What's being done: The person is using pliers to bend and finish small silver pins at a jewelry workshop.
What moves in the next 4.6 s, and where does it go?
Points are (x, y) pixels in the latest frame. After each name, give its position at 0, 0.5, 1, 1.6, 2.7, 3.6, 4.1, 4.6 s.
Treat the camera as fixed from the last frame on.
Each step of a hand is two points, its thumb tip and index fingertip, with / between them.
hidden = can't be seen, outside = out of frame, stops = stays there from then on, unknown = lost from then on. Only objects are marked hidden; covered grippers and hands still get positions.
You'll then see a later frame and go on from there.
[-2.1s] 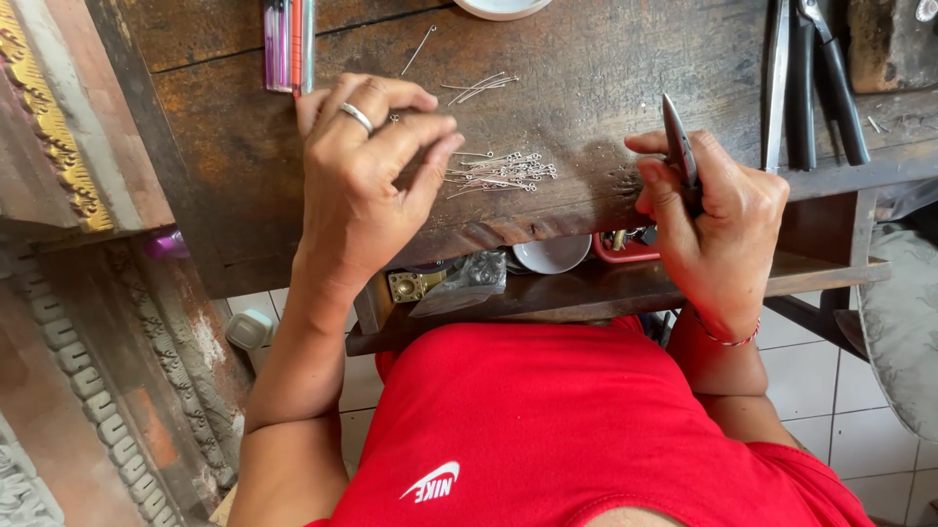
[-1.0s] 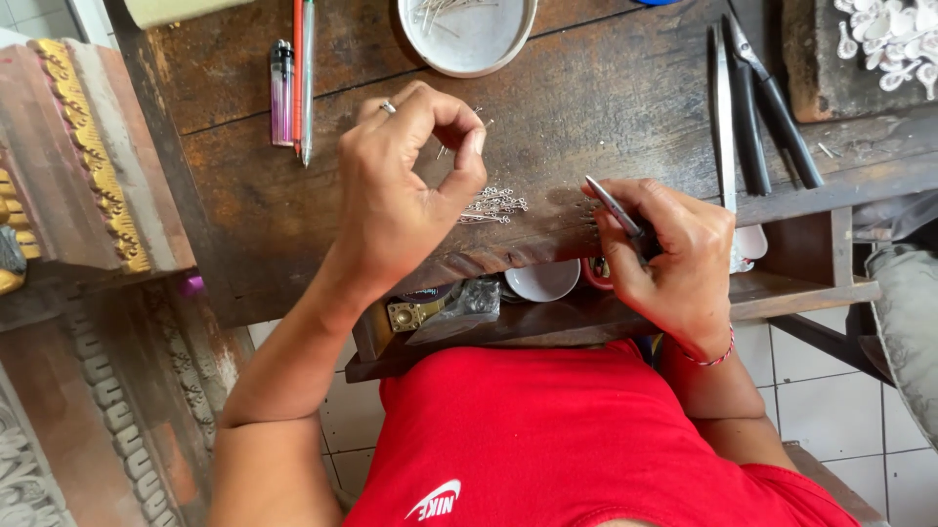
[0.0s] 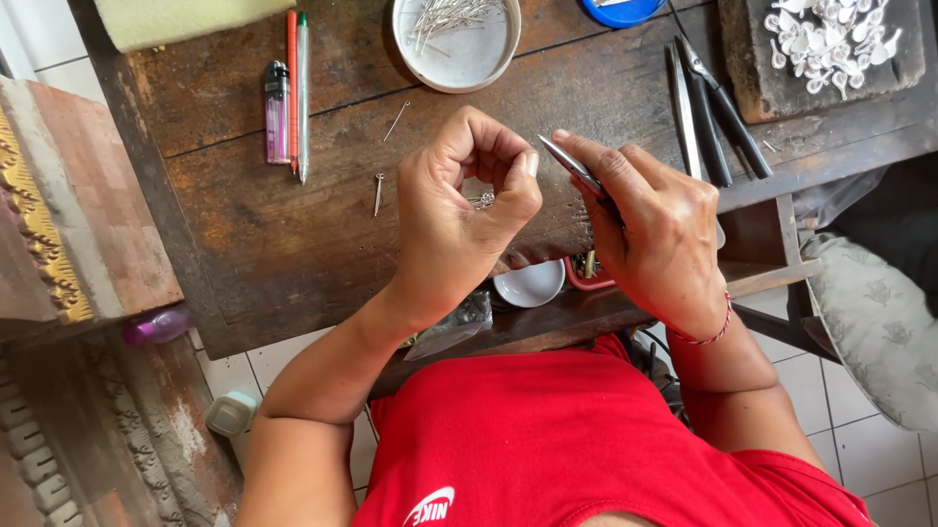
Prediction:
dark-handled needle-nose pliers: (583, 176) (595, 180) (583, 209) (582, 216) (593, 202) (585, 203) (586, 213) (591, 220)
small silver pin: hidden hidden (507, 172) (507, 175) (512, 179) (534, 181) (522, 190) (522, 193)
left hand: (531, 159)/(522, 173) (544, 164)/(545, 145) (543, 170)/(547, 175) (545, 182)/(545, 180) (544, 174)/(542, 176) (541, 184)/(530, 194) (542, 185)/(533, 184) (544, 192)/(535, 191)
right hand: (590, 172)/(563, 136) (578, 189)/(564, 154) (564, 234)/(533, 242) (583, 246)/(551, 282) (580, 232)/(554, 260) (556, 212)/(541, 199) (563, 232)/(536, 225) (574, 250)/(542, 260)

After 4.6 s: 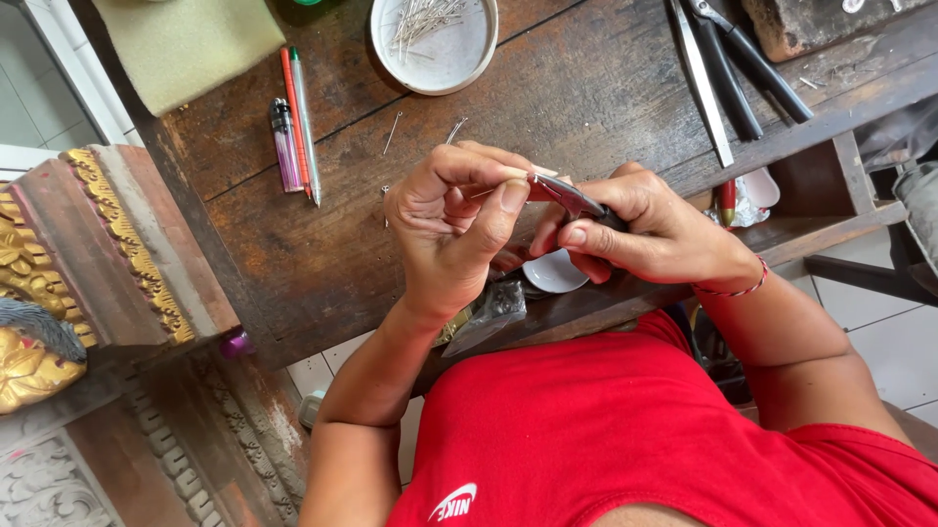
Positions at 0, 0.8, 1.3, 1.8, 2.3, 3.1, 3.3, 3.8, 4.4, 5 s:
dark-handled needle-nose pliers: (580, 203) (584, 197) (569, 190) (570, 171) (566, 173) (572, 171) (575, 176) (575, 157) (569, 175) (583, 163)
small silver pin: (495, 189) (508, 177) (521, 160) (520, 143) (520, 150) (520, 161) (524, 163) (527, 147) (486, 174) (455, 194)
left hand: (519, 184)/(508, 185) (521, 184)/(512, 188) (523, 177)/(512, 177) (507, 165)/(510, 161) (509, 166)/(513, 157) (514, 166)/(507, 157) (519, 167)/(512, 158) (519, 152)/(510, 147) (472, 189)/(476, 193) (405, 130)/(369, 120)
right hand: (563, 238)/(539, 250) (555, 210)/(585, 220) (556, 189)/(552, 173) (559, 189)/(533, 156) (560, 185)/(547, 164) (587, 166)/(538, 134) (598, 172)/(542, 140) (559, 164)/(544, 130) (605, 186)/(538, 149) (605, 167)/(563, 141)

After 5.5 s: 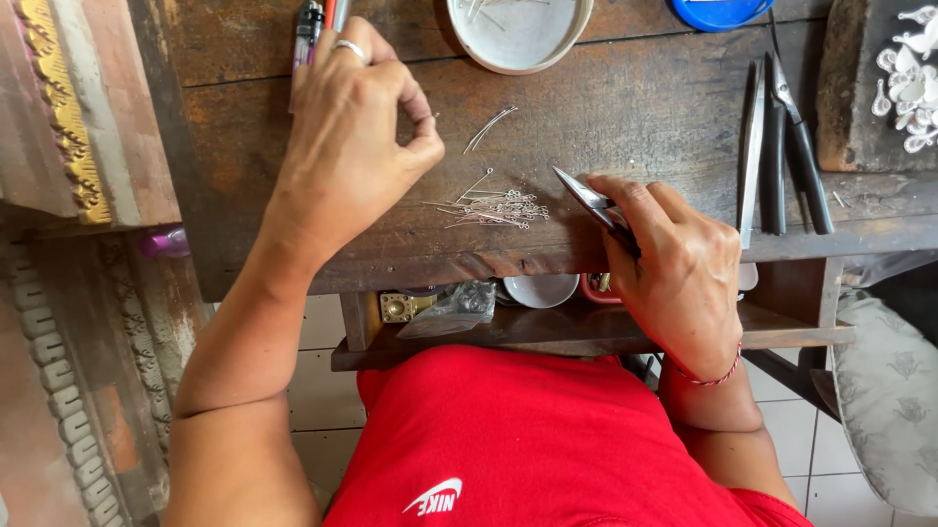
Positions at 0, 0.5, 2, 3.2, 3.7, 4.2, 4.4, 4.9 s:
dark-handled needle-nose pliers: (599, 208) (597, 206) (591, 194) (627, 169) (614, 290) (602, 292) (605, 280) (606, 273)
small silver pin: (432, 122) hidden hidden hidden (540, 264) (563, 295) (562, 291) (526, 274)
left hand: (418, 123)/(412, 126) (457, 172)/(451, 152) (500, 116)/(494, 130) (481, 87)/(469, 102) (523, 246)/(523, 261) (554, 276)/(545, 290) (553, 275)/(550, 285) (543, 266)/(546, 270)
right hand: (623, 223)/(593, 181) (605, 213)/(589, 181) (600, 221)/(591, 169) (611, 159)/(617, 137) (594, 294)/(588, 262) (584, 296)/(589, 266) (591, 280)/(593, 258) (590, 277)/(589, 260)

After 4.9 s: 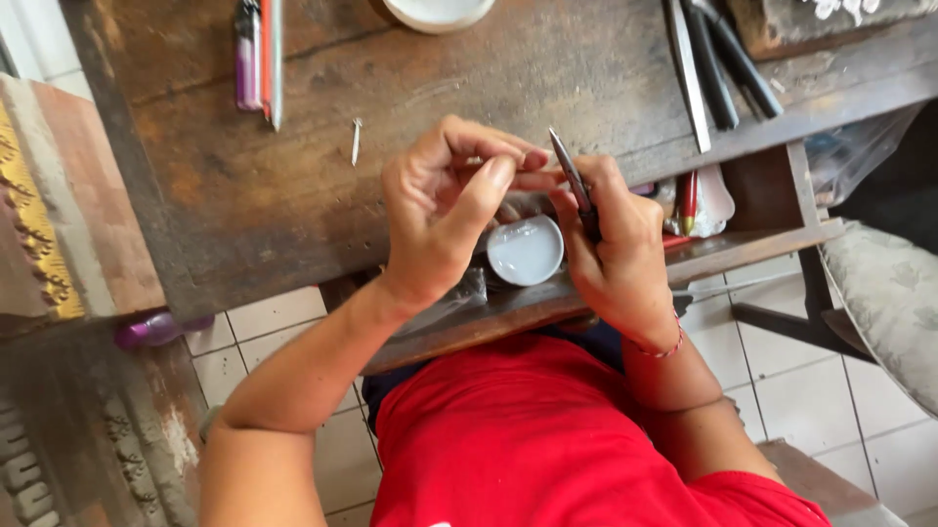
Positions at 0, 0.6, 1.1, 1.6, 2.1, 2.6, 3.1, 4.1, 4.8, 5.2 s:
dark-handled needle-nose pliers: (576, 183) (589, 150) (580, 157) (574, 161) (572, 166) (576, 160) (581, 168) (586, 185) (587, 181) (580, 183)
small silver pin: (491, 160) (503, 103) (505, 91) (495, 93) (491, 107) (491, 111) (538, 104) (505, 132) (514, 129) (538, 112)
left hand: (508, 162)/(512, 170) (501, 111)/(510, 117) (532, 86)/(538, 94) (525, 94)/(534, 101) (529, 102)/(526, 107) (529, 101)/(519, 110) (529, 119)/(520, 131) (536, 137)/(527, 129) (537, 131)/(530, 123) (536, 122)/(535, 113)
right hand: (562, 192)/(557, 176) (566, 149)/(545, 127) (560, 193)/(520, 205) (569, 196)/(538, 230) (564, 202)/(524, 225) (554, 186)/(528, 200) (558, 177)/(548, 140) (557, 205)/(533, 211) (557, 194)/(540, 201) (565, 190)/(550, 168)

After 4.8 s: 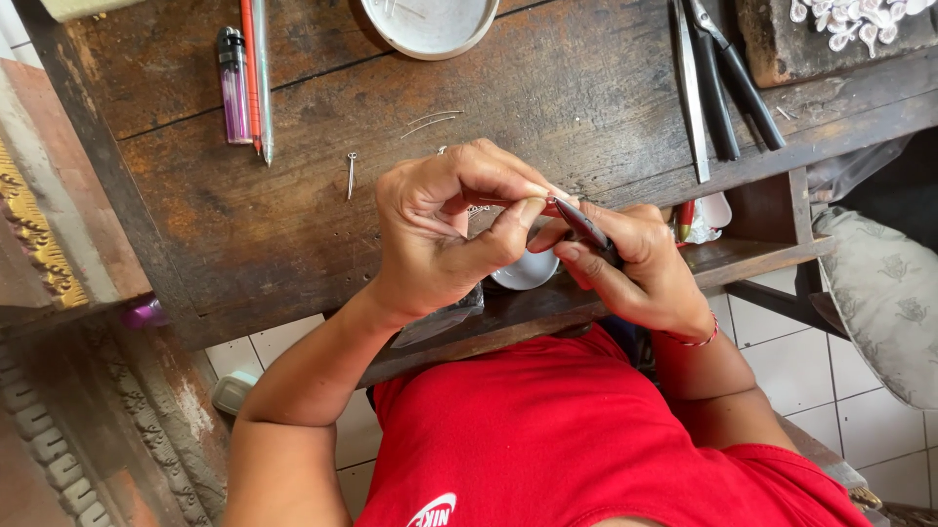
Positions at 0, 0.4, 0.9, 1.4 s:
dark-handled needle-nose pliers: (588, 230) (580, 228) (582, 198) (572, 195)
small silver pin: (516, 202) (541, 191) (535, 155) hidden
left hand: (539, 201)/(532, 201) (538, 198)/(537, 195) (519, 175)/(525, 168) (519, 179)/(522, 174)
right hand: (557, 244)/(540, 245) (565, 235)/(550, 210) (569, 211)/(544, 170) (573, 195)/(552, 162)

